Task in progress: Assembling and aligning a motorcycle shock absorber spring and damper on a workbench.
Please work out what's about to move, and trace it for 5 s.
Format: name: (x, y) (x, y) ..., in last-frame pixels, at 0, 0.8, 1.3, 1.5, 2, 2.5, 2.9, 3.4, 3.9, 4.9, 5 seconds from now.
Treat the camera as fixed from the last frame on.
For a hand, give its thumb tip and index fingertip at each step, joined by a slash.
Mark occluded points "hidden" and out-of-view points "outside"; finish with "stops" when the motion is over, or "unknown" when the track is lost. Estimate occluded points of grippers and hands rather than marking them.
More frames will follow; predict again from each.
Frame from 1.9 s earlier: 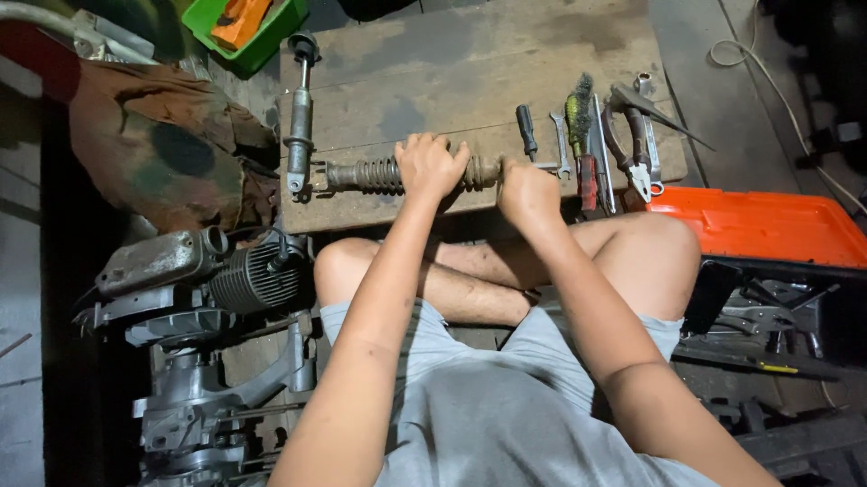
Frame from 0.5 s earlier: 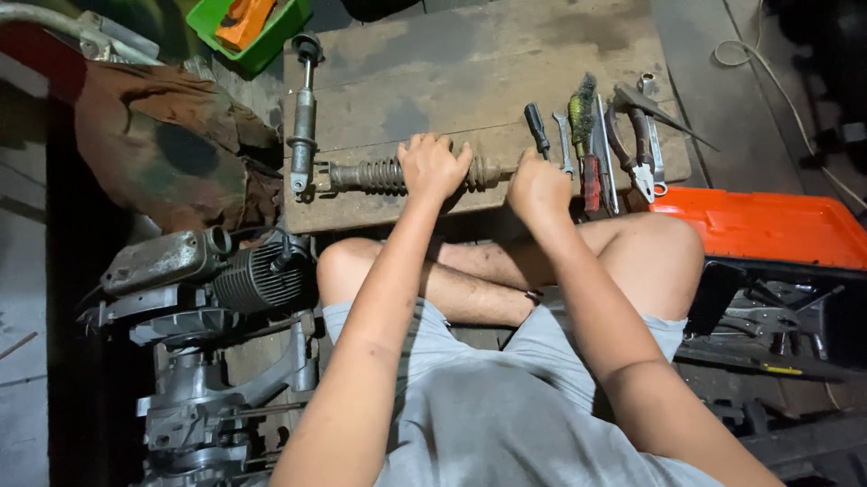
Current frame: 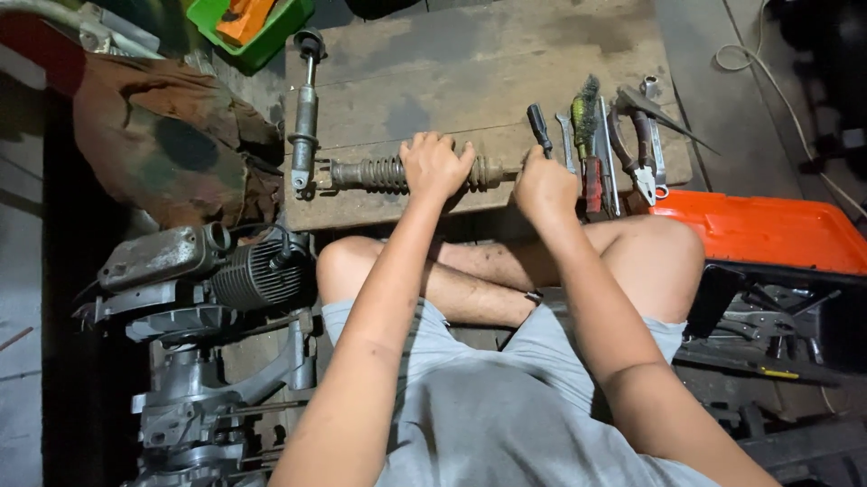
left hand: (469, 144)/(452, 146) (465, 138)/(447, 135) (468, 137)/(447, 132) (468, 138)/(448, 133) (468, 138)/(448, 133) (468, 134)/(446, 130) (467, 129)/(445, 125) (468, 127)/(446, 122) (468, 128)/(446, 124) (467, 135)/(447, 132) (467, 138)/(448, 135)
right hand: (531, 171)/(538, 164) (514, 182)/(520, 165) (524, 179)/(527, 157) (516, 183)/(518, 163) (512, 188)/(518, 166) (512, 188)/(519, 167) (517, 184)/(524, 160) (510, 189)/(515, 163) (511, 189)/(516, 167) (512, 183)/(519, 162) (518, 178)/(526, 157)

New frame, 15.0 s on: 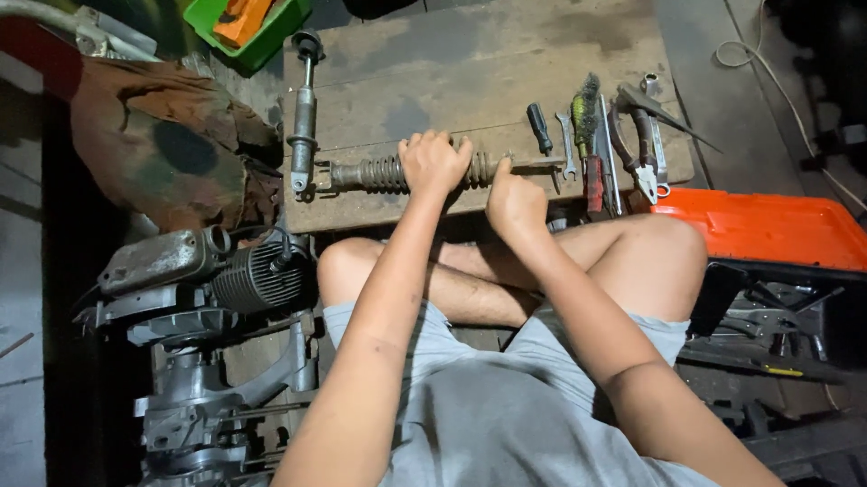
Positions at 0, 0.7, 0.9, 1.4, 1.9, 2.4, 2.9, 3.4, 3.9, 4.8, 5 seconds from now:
right hand: (505, 189)/(511, 164) (526, 181)/(534, 160) (514, 186)/(520, 164) (511, 190)/(519, 165) (512, 182)/(519, 169) (515, 181)/(526, 163) (510, 187)/(516, 164) (512, 182)/(519, 162) (512, 181)/(517, 165) (509, 189)/(514, 165) (524, 177)/(528, 158)

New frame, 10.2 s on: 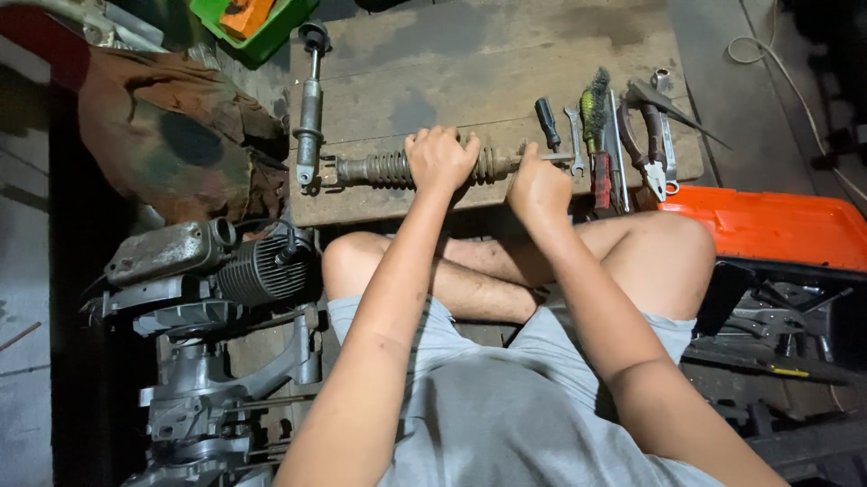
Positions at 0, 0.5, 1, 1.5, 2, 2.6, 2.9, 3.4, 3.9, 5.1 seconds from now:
small piece of sandpaper: (523, 149) (524, 150) (518, 150) (518, 151) (514, 154) (520, 152) (517, 151) (521, 150) (514, 153) (550, 148)
right hand: (530, 177)/(536, 151) (530, 173)/(536, 151) (524, 176)/(528, 158) (522, 175)/(526, 156) (518, 180)/(520, 160) (527, 174)/(532, 152) (522, 173)/(528, 157) (527, 172)/(533, 151) (517, 184)/(523, 158) (545, 150)/(550, 145)

